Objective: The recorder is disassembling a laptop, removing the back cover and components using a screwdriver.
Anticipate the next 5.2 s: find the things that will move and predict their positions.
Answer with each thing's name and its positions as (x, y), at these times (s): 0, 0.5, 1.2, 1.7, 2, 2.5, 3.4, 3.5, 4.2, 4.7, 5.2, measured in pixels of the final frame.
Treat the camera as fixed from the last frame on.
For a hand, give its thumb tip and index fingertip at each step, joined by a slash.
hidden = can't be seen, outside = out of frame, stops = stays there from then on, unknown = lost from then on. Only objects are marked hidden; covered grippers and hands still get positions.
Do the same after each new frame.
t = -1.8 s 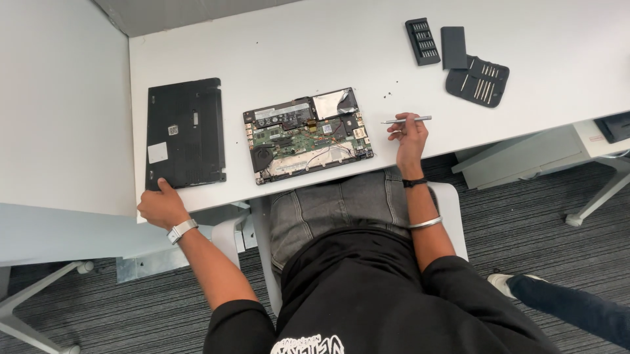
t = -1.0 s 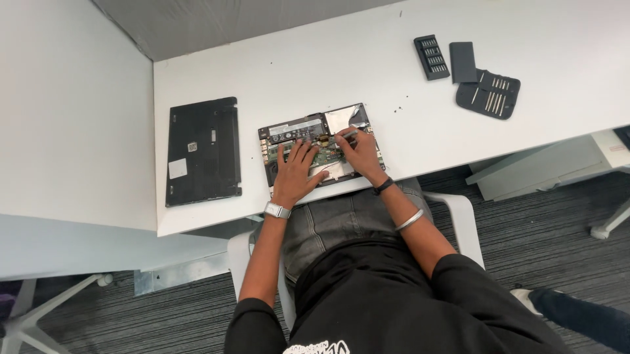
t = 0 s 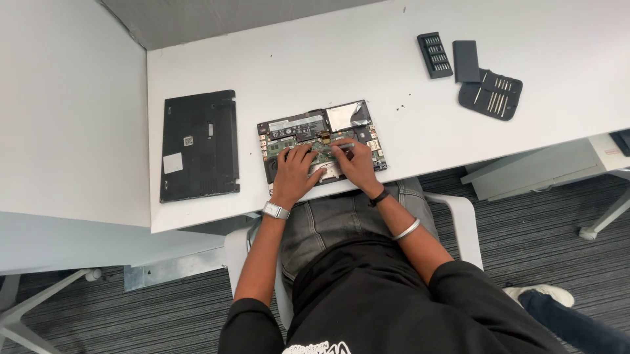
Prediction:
silver precision screwdriver: (341, 147) (356, 138) (376, 145) (372, 146) (377, 144) (368, 141) (353, 137) (355, 139) (361, 136) stops
left hand: (325, 171)/(315, 152) (324, 170)/(314, 152) (341, 179)/(337, 163) (339, 169)/(340, 149) (328, 167)/(341, 152) (326, 168)/(341, 151) (355, 130)/(354, 129) (360, 133)/(357, 132) (367, 135)/(361, 136) (367, 133)/(357, 134) (367, 132)/(356, 133)
right hand: (334, 147)/(333, 145) (350, 136)/(346, 136) (377, 138)/(373, 141) (369, 142)/(366, 145) (375, 137)/(373, 140) (363, 137)/(367, 139) (352, 143)/(355, 140) stops

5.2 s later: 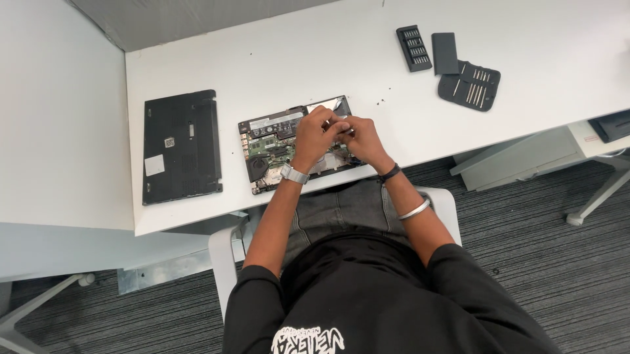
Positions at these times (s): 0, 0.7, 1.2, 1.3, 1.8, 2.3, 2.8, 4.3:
silver precision screwdriver: (342, 129) (373, 113) (418, 109) (420, 111) (416, 111) (398, 107) (397, 107) (396, 102)
left hand: (348, 125)/(338, 126) (357, 134)/(353, 127) (385, 126)/(382, 125) (384, 127)/(381, 125) (359, 117)/(359, 111) (275, 164)/(273, 160) (251, 162)/(248, 155) (250, 165)/(246, 155)
right hand: (335, 135)/(338, 130) (366, 117)/(365, 111) (413, 109)/(412, 105) (413, 110)/(414, 106) (411, 111)/(410, 108) (392, 106)/(394, 106) (393, 106)/(395, 105) (391, 101)/(393, 100)

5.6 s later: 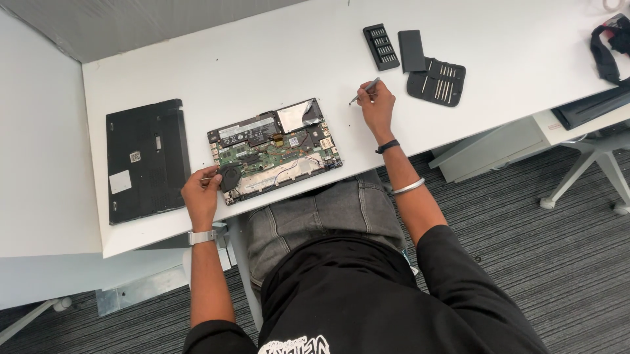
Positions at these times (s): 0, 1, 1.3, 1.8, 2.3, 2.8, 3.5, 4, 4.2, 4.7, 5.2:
silver precision screwdriver: (364, 91) (325, 119) (322, 123) (319, 127) (319, 131) (326, 124) (345, 110) (340, 112) (339, 114) (335, 115) (329, 119)
left hand: (219, 176)/(216, 166) (300, 141)/(302, 136) (289, 139)/(295, 137) (290, 139)/(296, 136) (292, 138)/(296, 135) (297, 138)/(300, 134) (313, 139)/(311, 132) (325, 143)/(322, 129) (326, 143)/(322, 130) (326, 143)/(323, 130) (337, 111)/(329, 113)
right hand: (360, 89)/(362, 88) (321, 116)/(319, 116) (316, 125)/(318, 120) (310, 130)/(313, 124) (310, 132)/(314, 127) (319, 124)/(322, 121) (338, 106)/(342, 104) (332, 112)/(337, 111) (331, 113)/(337, 113) (328, 117)/(335, 116) (325, 122)/(331, 119)

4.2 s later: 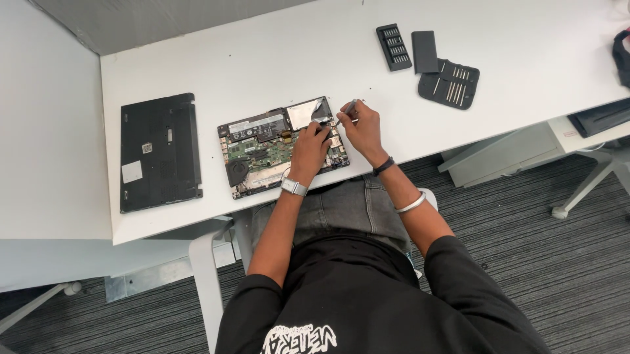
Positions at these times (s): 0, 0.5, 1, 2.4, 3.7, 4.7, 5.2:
silver precision screwdriver: (345, 113) (342, 114) (335, 118) (341, 118) (338, 116) (345, 110) (266, 134)
left hand: (331, 142)/(328, 129) (332, 142)/(329, 128) (343, 110)/(335, 112) (347, 114)/(339, 103) (334, 113)/(348, 103) (223, 152)/(225, 145) (232, 180)/(231, 179)
right hand: (338, 112)/(344, 112) (335, 116)/(342, 115) (332, 121)/(338, 118) (334, 118)/(341, 118) (334, 125)/(334, 120) (340, 107)/(338, 108) (258, 135)/(255, 134)

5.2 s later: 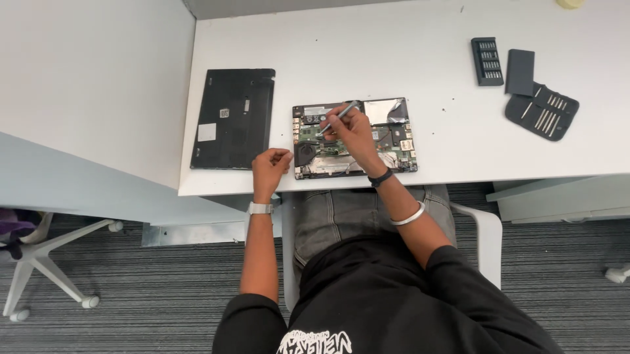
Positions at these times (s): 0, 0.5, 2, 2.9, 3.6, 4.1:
silver precision screwdriver: (339, 117) (325, 133) (383, 135) (398, 125) (268, 65) (262, 63)
left hand: (290, 154)/(289, 153) (302, 155)/(298, 155) (322, 146)/(317, 130) (309, 141)/(309, 138) (195, 154)/(174, 156) (193, 156)/(177, 160)
right hand: (331, 116)/(327, 114) (321, 130)/(319, 129) (377, 132)/(372, 134) (392, 120)/(386, 125) (267, 68)/(273, 73) (253, 74)/(268, 69)

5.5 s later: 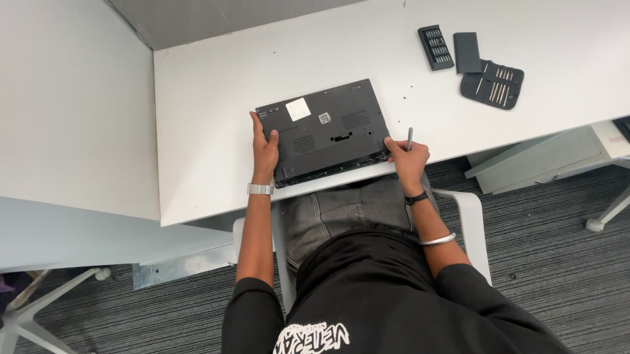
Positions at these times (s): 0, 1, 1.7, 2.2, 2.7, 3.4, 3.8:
black laptop back cover: (323, 128) (323, 132) (323, 131) (326, 131) (321, 137) (296, 132) (296, 132)
laptop body: (324, 137) (324, 137) (324, 137) (324, 137) (319, 139) (292, 136) (293, 135)
silver precision screwdriver: (409, 142) (399, 148) (395, 145) (390, 142) (390, 145) (364, 122) (366, 124)
left hand: (276, 131)/(251, 111) (273, 134)/(257, 111) (274, 136)/(263, 117) (312, 138)/(288, 110) (348, 145)/(336, 117) (311, 143)/(317, 122) (333, 155)/(322, 122)
right hand: (387, 138)/(391, 145) (384, 143)/(392, 150) (381, 143)/(390, 146) (381, 142)/(387, 132) (377, 149)/(380, 142) (359, 121)/(357, 115) (357, 126)/(359, 122)

